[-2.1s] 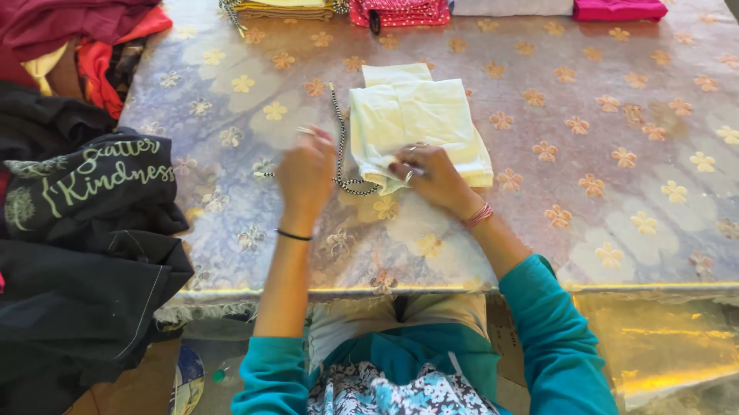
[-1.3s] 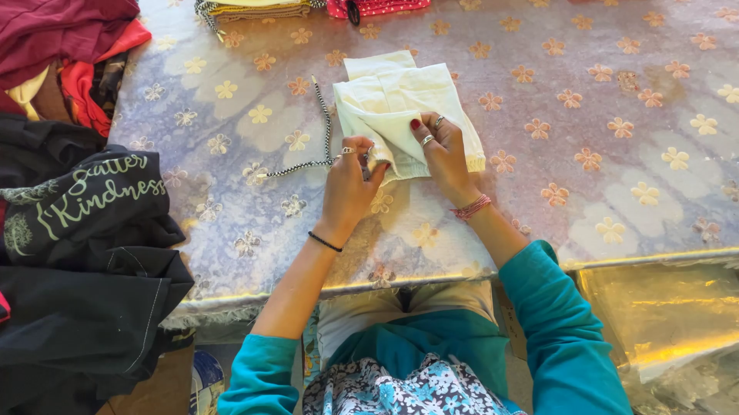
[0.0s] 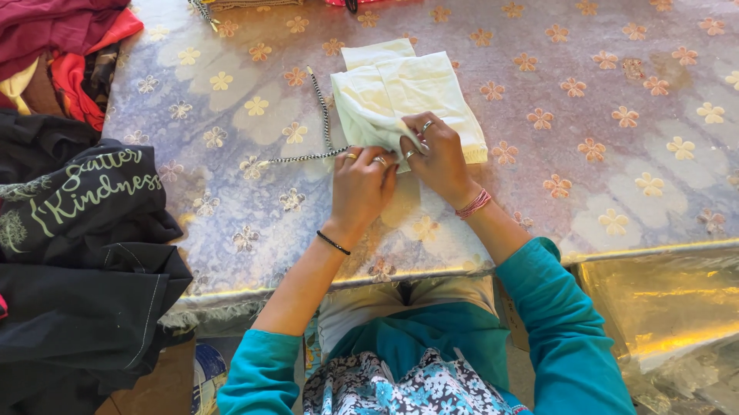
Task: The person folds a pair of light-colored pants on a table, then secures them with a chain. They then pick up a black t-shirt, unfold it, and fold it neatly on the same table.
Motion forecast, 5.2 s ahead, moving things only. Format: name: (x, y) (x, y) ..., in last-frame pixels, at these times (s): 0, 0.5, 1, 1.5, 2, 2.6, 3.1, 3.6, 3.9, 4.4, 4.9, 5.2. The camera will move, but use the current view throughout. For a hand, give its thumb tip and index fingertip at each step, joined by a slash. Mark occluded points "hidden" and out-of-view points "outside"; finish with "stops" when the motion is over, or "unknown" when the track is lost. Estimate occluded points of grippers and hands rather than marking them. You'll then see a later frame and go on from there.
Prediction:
left hand: (392, 168)/(392, 159) (356, 154)/(361, 156) (373, 179)/(373, 168) (386, 170)/(367, 169) (371, 148)/(371, 135) (394, 165)/(396, 146) (400, 162)/(400, 144) (404, 177)/(400, 150) (381, 146)/(376, 158) (350, 171)/(343, 155) (341, 149)/(347, 159) (346, 149)/(356, 167)
right hand: (404, 139)/(403, 123) (395, 158)/(384, 140) (392, 154)/(383, 138) (393, 150)/(392, 136) (402, 172)/(382, 158) (481, 125)/(478, 112) (478, 118)/(465, 121) (460, 114)/(452, 103) (395, 145)/(386, 115) (392, 147)/(386, 125) (377, 160)/(365, 159) (372, 152)/(382, 169)

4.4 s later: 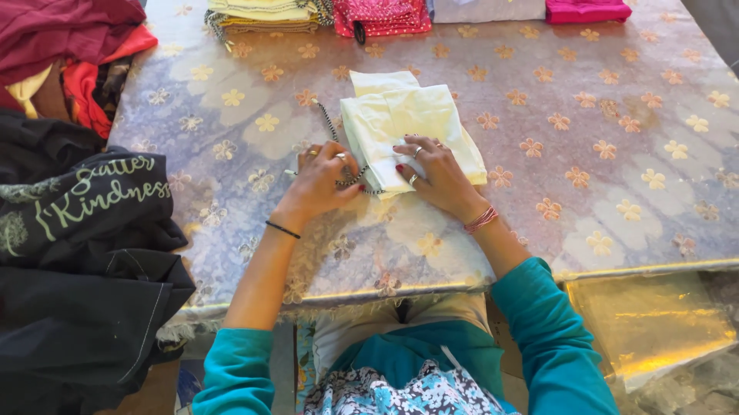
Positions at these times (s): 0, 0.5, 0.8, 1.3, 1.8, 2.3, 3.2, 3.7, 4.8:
left hand: (358, 192)/(353, 176) (352, 170)/(357, 180) (358, 170)/(365, 188) (374, 204)/(369, 193) (372, 179)/(365, 185) (377, 176)/(380, 186) (371, 166)/(378, 168) (374, 182)/(378, 172) (382, 189)/(372, 182)
right hand: (400, 170)/(395, 150) (386, 182)/(374, 181) (382, 174)/(389, 190) (382, 196)/(381, 183) (385, 184)/(389, 178) (396, 182)/(392, 169) (403, 161)/(399, 163) (402, 176)/(391, 164) (391, 177)/(392, 171)

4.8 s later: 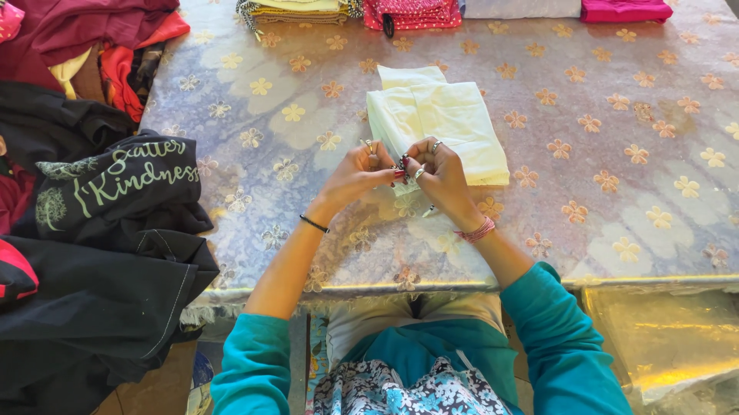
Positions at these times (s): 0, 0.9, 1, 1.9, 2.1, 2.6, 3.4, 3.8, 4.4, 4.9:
left hand: (399, 174)/(389, 167) (393, 169)/(386, 162) (392, 168)/(385, 165) (384, 162)/(385, 165) (383, 162)/(383, 164) (386, 164)/(385, 166) (385, 154)/(379, 150) (371, 141)/(369, 150) (393, 175)/(398, 168) (393, 184)/(403, 174)
right hand: (409, 162)/(409, 156) (405, 172)/(401, 161) (404, 172)/(402, 163) (397, 183)/(393, 172) (397, 186)/(391, 171) (396, 178)/(399, 174) (415, 221)/(411, 211) (424, 169)/(421, 143) (422, 161)/(416, 147) (417, 172)/(409, 151)

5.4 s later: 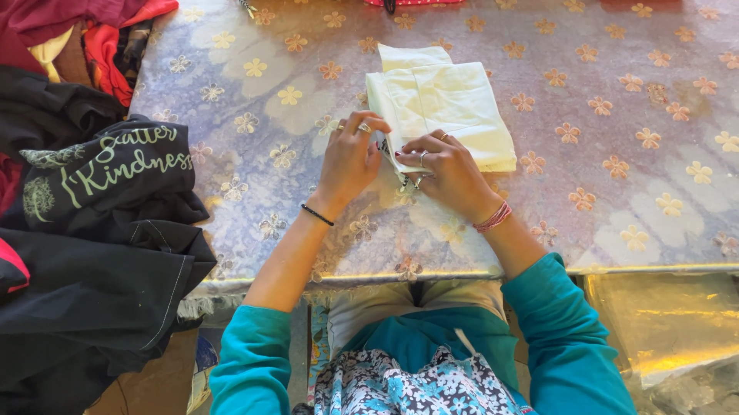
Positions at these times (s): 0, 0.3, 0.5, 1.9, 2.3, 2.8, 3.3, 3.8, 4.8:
pale yellow drawstring pants: (438, 113) (438, 113) (436, 114) (447, 114) (445, 114) (445, 113) (435, 111) (428, 119) (440, 133)
left hand: (373, 148)/(386, 130) (397, 169)/(417, 133) (407, 177)/(423, 147) (380, 72)/(360, 77) (382, 78)/(385, 82) (419, 137)/(404, 135) (408, 143)/(372, 104) (392, 136)/(368, 93) (364, 121)/(372, 117)
right hand: (411, 175)/(398, 158) (426, 176)/(405, 162) (431, 149)/(429, 133) (421, 194)/(420, 132) (421, 195)/(421, 135) (423, 185)/(422, 135) (443, 170)/(443, 122) (461, 174)/(444, 128) (481, 135)/(476, 118)

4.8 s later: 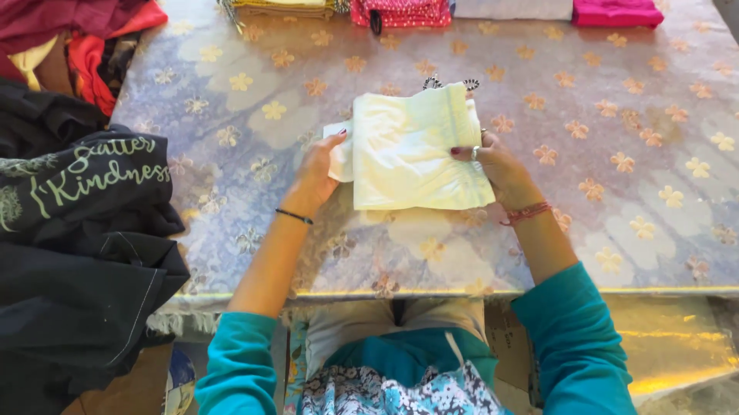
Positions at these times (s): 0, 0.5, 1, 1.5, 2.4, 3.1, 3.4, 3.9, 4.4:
pale yellow drawstring pants: (416, 151) (431, 114) (405, 158) (411, 162) (430, 155) (417, 129) (412, 134) (406, 111) outside
left hand: (343, 136)/(352, 133) (375, 135)/(388, 126) (343, 100)/(351, 86) (370, 132)/(362, 113) (391, 138)/(392, 119) (375, 89)/(337, 82) (366, 104)/(346, 122) (371, 107)/(376, 94) outside
right hand: (454, 154)/(451, 138) (469, 114)/(465, 74) (437, 216)/(403, 192) (435, 211)/(412, 189) (488, 132)/(511, 99) (445, 94)/(453, 98) (446, 116)/(452, 125) (436, 102)/(431, 88) outside

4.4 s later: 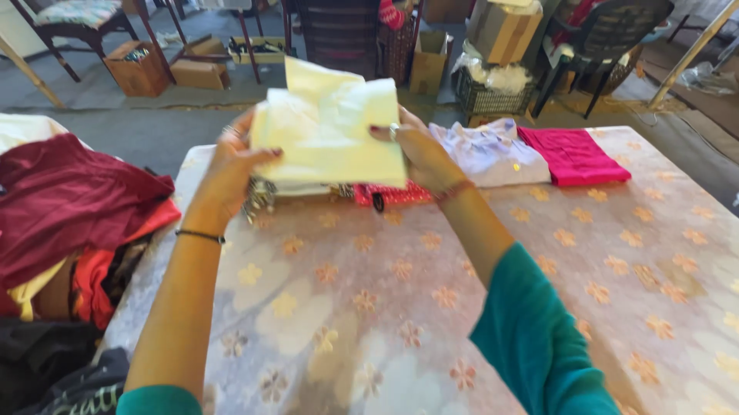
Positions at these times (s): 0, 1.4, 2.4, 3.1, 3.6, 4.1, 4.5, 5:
pale yellow drawstring pants: (331, 130) (289, 137) (289, 137) (289, 137) (289, 137) (289, 137) (289, 137) hidden
black t-shirt with 'Scatter Kindness' print: (75, 394) (75, 394) (185, 343) (434, 294) (387, 255) (433, 166) (435, 280) (435, 272)
left hand: (282, 162)/(270, 119) (243, 164)/(208, 149) (203, 326)/(190, 316) (371, 257)/(363, 239) (331, 266)/(298, 209) (243, 228)/(232, 212) (307, 350)/(285, 334) (320, 293)/(287, 276)
right hand: (368, 135)/(365, 111) (372, 198)/(375, 184) outside/(468, 395) (513, 317)/(509, 304) (632, 234)/(656, 224) (698, 197)/(695, 179) (631, 339)/(623, 306) (536, 262)/(553, 238)

